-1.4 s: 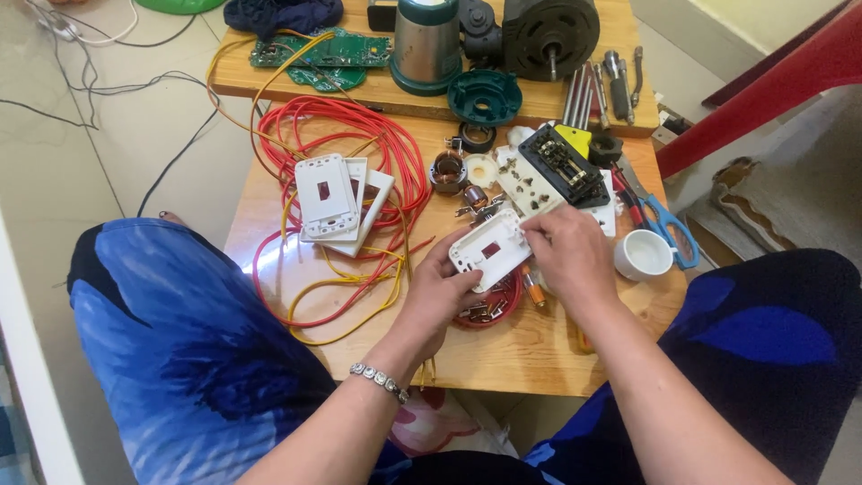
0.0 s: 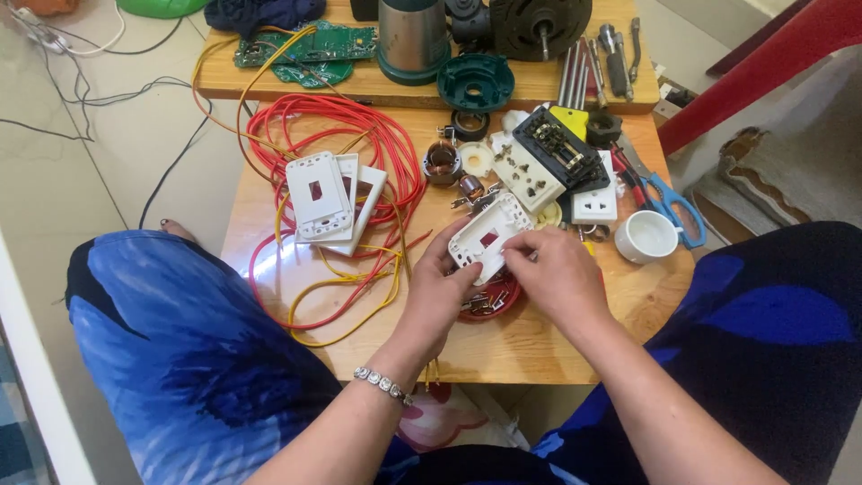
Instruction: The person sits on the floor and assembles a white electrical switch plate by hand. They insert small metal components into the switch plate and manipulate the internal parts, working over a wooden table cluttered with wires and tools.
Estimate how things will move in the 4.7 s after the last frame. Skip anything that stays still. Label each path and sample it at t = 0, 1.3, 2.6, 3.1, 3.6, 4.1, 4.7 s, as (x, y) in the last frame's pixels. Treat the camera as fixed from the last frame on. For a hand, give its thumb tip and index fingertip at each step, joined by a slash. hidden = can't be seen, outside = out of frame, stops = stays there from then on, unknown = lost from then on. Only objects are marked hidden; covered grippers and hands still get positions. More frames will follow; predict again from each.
small white tissue wad: (505, 251) hidden (520, 233) hidden hidden hidden hidden
right hand: (509, 256)/(507, 255) (494, 260)/(493, 259) (527, 237)/(532, 237) (524, 241)/(520, 236) (522, 237)/(524, 239) (514, 254)/(518, 259) (524, 242)/(527, 246)

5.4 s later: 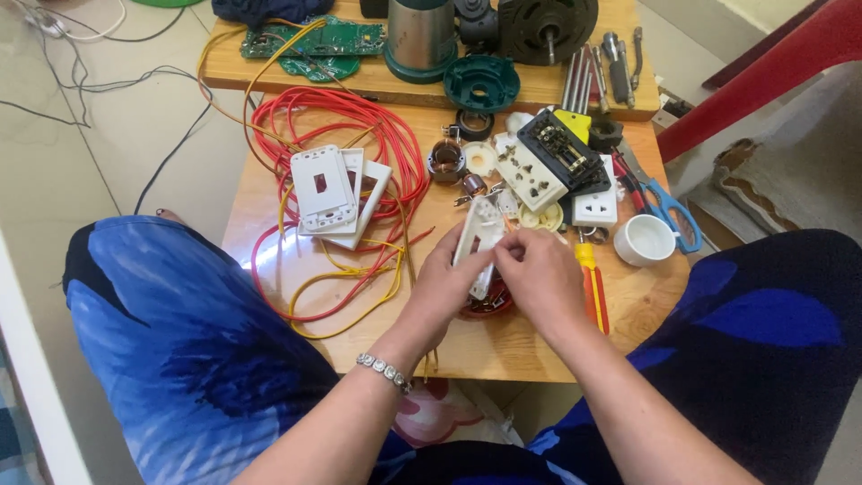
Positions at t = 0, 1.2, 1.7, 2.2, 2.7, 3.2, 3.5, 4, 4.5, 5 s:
white switch plate: (478, 245) (456, 233) (457, 232) (470, 235) (469, 237) (469, 238) (473, 240) (471, 242) (467, 236) (456, 232)
small white tissue wad: hidden (470, 263) (476, 263) (483, 250) (476, 243) (470, 235) (467, 230) (473, 227) (474, 270) (471, 277)
left hand: (498, 256)/(472, 221) (441, 229)/(438, 217) (442, 231)/(443, 214) (453, 232)/(455, 217) (431, 221)/(455, 218) (428, 223)/(456, 224) (435, 225)/(461, 229) (432, 222)/(459, 232) (427, 219)/(457, 223) (416, 214)/(453, 220)
right hand: (499, 253)/(503, 255) (481, 270)/(476, 265) (485, 271)/(479, 261) (491, 257)/(487, 245) (484, 248)/(480, 238) (475, 260)/(465, 256) (478, 234)/(472, 226) (482, 235)/(479, 228) (485, 275)/(478, 267) (479, 281)/(475, 274)

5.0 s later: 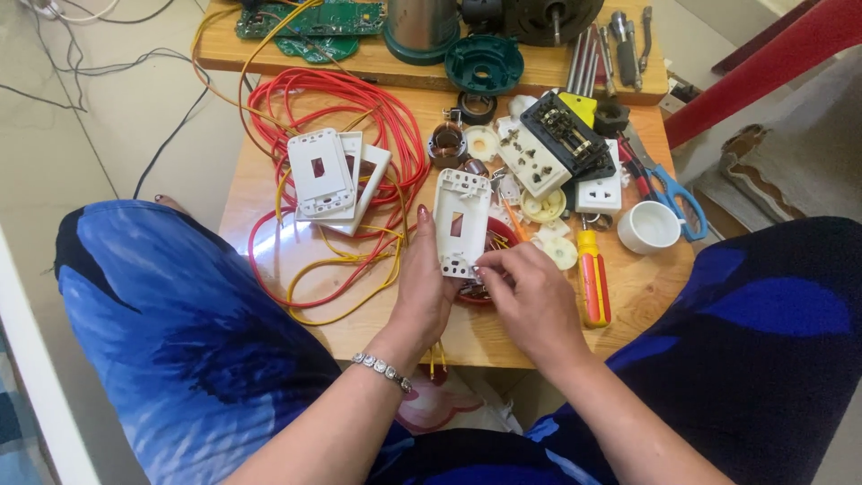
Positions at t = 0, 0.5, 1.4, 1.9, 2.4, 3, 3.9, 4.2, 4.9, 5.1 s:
small white tissue wad: (475, 269) (481, 271) (479, 249) (483, 227) (482, 220) (504, 219) (497, 209) (481, 267) (472, 278) (465, 278)
left hand: (420, 205)/(457, 211) (415, 207)/(445, 212) (424, 208)/(451, 215) (432, 214)/(460, 220) (434, 216)/(463, 224) (429, 212)/(460, 221) (430, 215)/(462, 225) (425, 210)/(456, 216) (414, 210)/(445, 211) (416, 214)/(442, 213)
right hand: (484, 274)/(479, 266) (490, 274)/(484, 265) (486, 256)/(481, 244) (492, 231)/(488, 223) (489, 227)/(489, 217) (512, 231)/(511, 211) (501, 215)/(503, 211) (485, 272)/(487, 268) (478, 285)/(476, 278) (452, 284)/(448, 276)

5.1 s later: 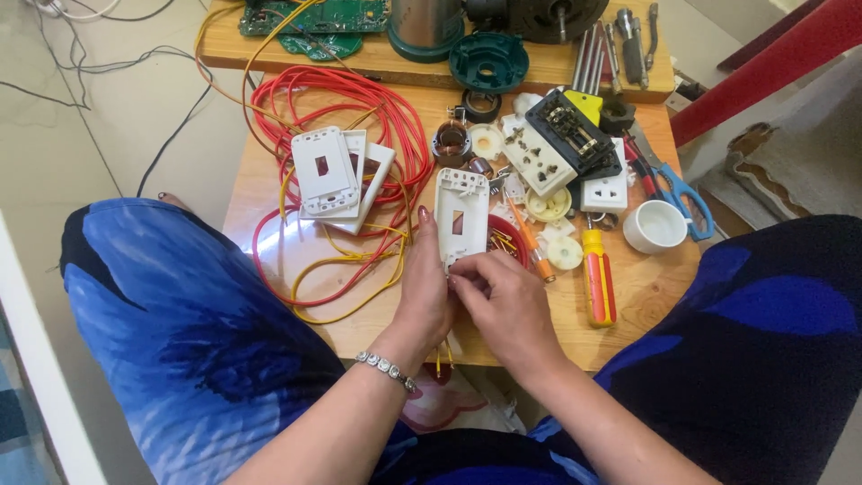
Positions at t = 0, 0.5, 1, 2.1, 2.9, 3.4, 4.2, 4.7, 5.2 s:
small white tissue wad: (467, 276) (449, 275) (468, 265) (466, 272) (476, 263) (473, 263) (468, 249) (477, 227) (475, 214)
left hand: (416, 213)/(443, 212) (416, 213)/(445, 213) (417, 210)/(447, 209) (416, 210)/(449, 216) (417, 208)/(445, 218) (413, 208)/(446, 214) (422, 212)/(452, 216) (430, 213)/(458, 221) (429, 214)/(459, 222)
right hand: (454, 282)/(449, 275) (452, 281)/(449, 271) (476, 268)/(472, 261) (474, 265)/(476, 257) (479, 267)/(482, 260) (475, 267)/(478, 261) (471, 253)/(474, 243) (484, 233)/(483, 222) (482, 222)/(481, 215)

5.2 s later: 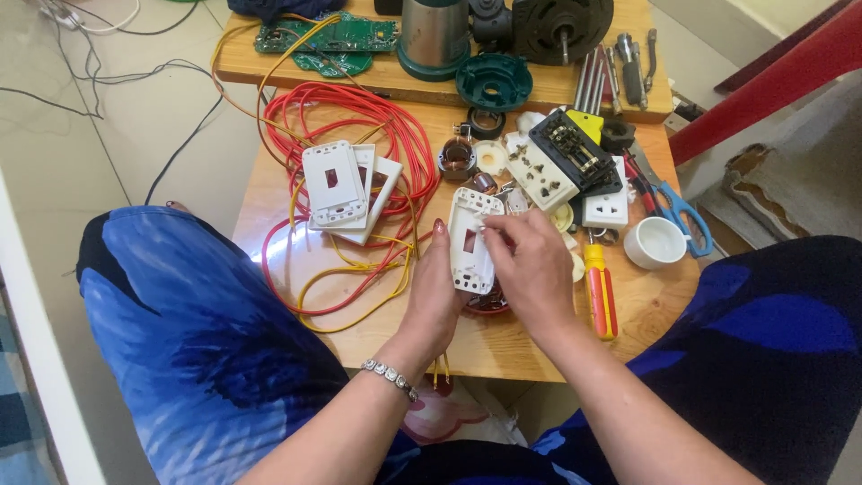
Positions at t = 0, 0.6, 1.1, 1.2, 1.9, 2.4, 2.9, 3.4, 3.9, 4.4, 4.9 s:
small white tissue wad: (481, 225) (458, 234) (487, 220) (487, 221) (493, 220) (486, 220) hidden hidden hidden (470, 228) hidden
left hand: (435, 224)/(464, 232) (438, 228)/(459, 228) (446, 230)/(464, 220) (447, 229)/(463, 222) (444, 230)/(456, 220) (448, 228)/(458, 214) (446, 228)/(456, 209) (444, 228)/(450, 210) (450, 232)/(459, 211) (449, 231)/(456, 209) (446, 224)/(450, 208)
right hand: (488, 234)/(487, 226) (467, 234)/(464, 230) (497, 223)/(501, 222) (497, 223)/(499, 223) (493, 228)/(502, 213) (495, 228)/(498, 229) (491, 232)/(494, 236) (486, 250)/(486, 254) (480, 225)/(482, 222) (477, 234)/(477, 222) (478, 241)/(480, 227)

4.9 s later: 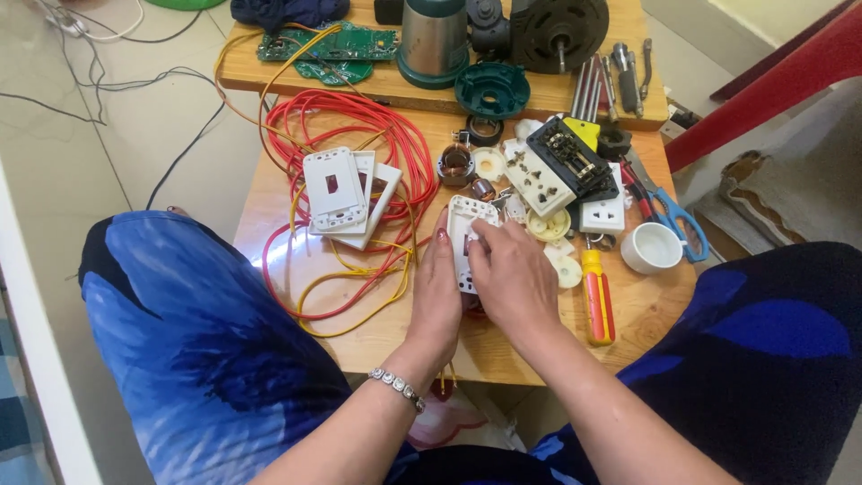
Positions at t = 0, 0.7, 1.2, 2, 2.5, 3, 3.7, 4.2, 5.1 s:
small white tissue wad: hidden hidden (492, 223) (484, 259) (486, 260) (491, 269) (493, 260) (490, 252) (493, 225)
left hand: (445, 228)/(449, 212) (452, 232)/(461, 210) (472, 242)/(474, 221) (453, 234)/(452, 214) (459, 236)/(460, 215) (456, 238)/(455, 215) (459, 237)/(462, 216) (450, 236)/(453, 222) (453, 238)/(455, 222)
right hand: (477, 245)/(479, 231) (498, 235)/(505, 236) (501, 227)/(515, 216) (490, 264)/(491, 255) (495, 267)/(491, 258) (502, 282)/(493, 266) (498, 266)/(495, 252) (499, 258)/(493, 248) (498, 235)/(501, 228)

